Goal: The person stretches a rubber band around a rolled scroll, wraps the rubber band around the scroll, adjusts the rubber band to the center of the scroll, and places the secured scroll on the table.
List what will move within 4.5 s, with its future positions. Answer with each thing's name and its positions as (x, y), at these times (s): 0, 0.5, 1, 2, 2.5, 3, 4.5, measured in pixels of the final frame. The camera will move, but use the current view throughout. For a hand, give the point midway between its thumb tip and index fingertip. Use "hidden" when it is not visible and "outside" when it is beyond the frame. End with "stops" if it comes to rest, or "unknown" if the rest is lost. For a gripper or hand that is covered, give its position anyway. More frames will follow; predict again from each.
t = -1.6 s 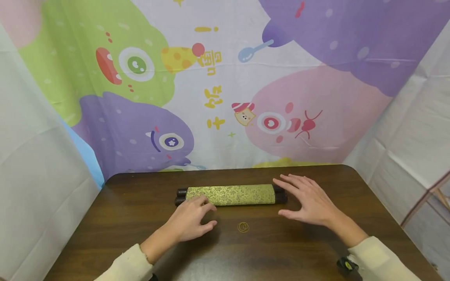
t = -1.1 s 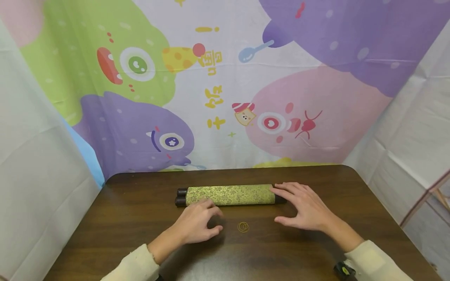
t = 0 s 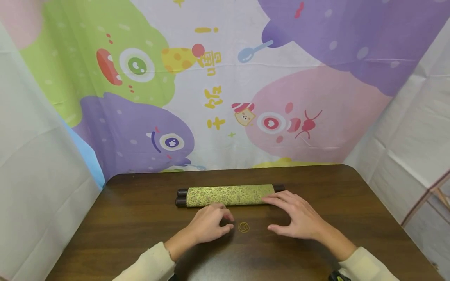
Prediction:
yellow rubber band: (244, 227) (244, 227) (244, 227) (243, 227) (239, 220) (235, 208) (228, 204)
left hand: (230, 220) (235, 220) (238, 221) (236, 219) (234, 208) (230, 197) (226, 192)
right hand: (262, 210) (261, 209) (261, 210) (262, 210) (262, 209) (262, 208) (265, 193)

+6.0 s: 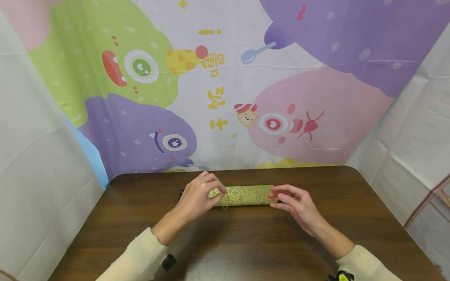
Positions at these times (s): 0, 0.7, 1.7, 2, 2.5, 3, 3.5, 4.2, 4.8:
yellow rubber band: (226, 202) (228, 198) (232, 198) (230, 198) (236, 199) (244, 201) (249, 201) stops
left hand: (223, 191) (221, 188) (225, 185) (228, 186) (231, 187) (237, 189) (242, 191) (247, 191) (250, 192)
right hand: (270, 190) (270, 191) (266, 193) (261, 196) (257, 196) (253, 197) (250, 199) (247, 200) (246, 201)

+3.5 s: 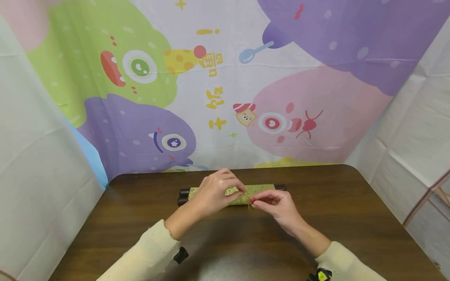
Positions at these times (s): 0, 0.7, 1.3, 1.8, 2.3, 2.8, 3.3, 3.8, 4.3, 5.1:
yellow rubber band: (248, 201) (249, 200) (250, 200) (251, 199) (252, 203) (251, 204) (253, 209) (256, 206) (259, 206) (269, 201)
left hand: (242, 190) (246, 190) (249, 191) (250, 189) (249, 185) (247, 186) (241, 184) (236, 187) (230, 190) (217, 194)
right hand: (249, 198) (247, 200) (245, 200) (243, 202) (240, 205) (241, 205) (241, 205) (244, 201) (246, 202) (255, 197)

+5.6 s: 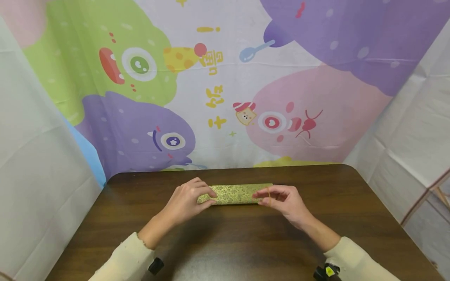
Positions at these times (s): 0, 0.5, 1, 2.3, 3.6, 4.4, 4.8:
yellow rubber band: (269, 197) (271, 195) (274, 195) (280, 200) (284, 204) stops
right hand: (255, 194) (257, 195) (261, 194) (266, 202) (269, 205) stops

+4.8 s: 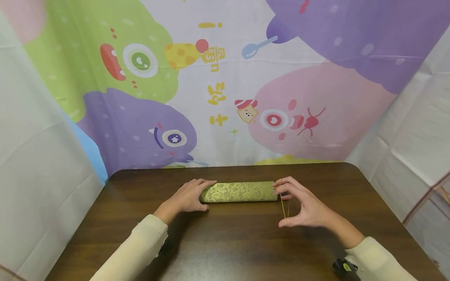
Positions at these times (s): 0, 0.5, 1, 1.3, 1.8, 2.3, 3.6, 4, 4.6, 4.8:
rolled gold-green scroll: (233, 192) (233, 193) (233, 193) (233, 193) (232, 195) (233, 198) (228, 199) (226, 198) stops
yellow rubber band: (285, 205) (285, 203) (285, 202) (286, 202) (286, 202) (285, 200) (290, 193) (290, 192) (291, 189) (291, 187)
left hand: (212, 191) (211, 192) (210, 192) (210, 191) (209, 194) (211, 196) (208, 196) (206, 194) (204, 196) (203, 195)
right hand: (271, 207) (271, 205) (271, 204) (271, 203) (272, 203) (273, 201) (277, 193) (276, 193) (278, 189) (279, 189)

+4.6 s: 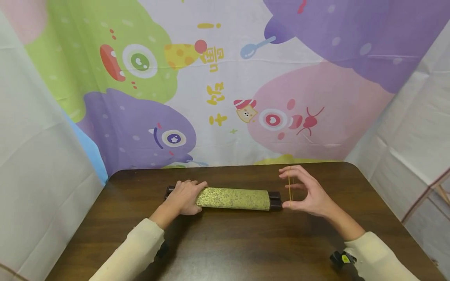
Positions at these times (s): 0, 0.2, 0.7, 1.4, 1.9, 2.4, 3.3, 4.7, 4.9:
rolled gold-green scroll: (224, 197) (223, 197) (220, 194) (216, 189) (214, 186) (211, 185) (209, 185) stops
yellow rubber band: (290, 188) (290, 186) (294, 182) (300, 176) (301, 177) (297, 181) (294, 182) (288, 176) (288, 176)
left hand: (203, 196) (202, 195) (199, 192) (194, 188) (191, 186) (188, 185) (186, 184) stops
right hand: (277, 189) (278, 189) (281, 184) (285, 178) (284, 176) (281, 179) (281, 183) (275, 180) (274, 180)

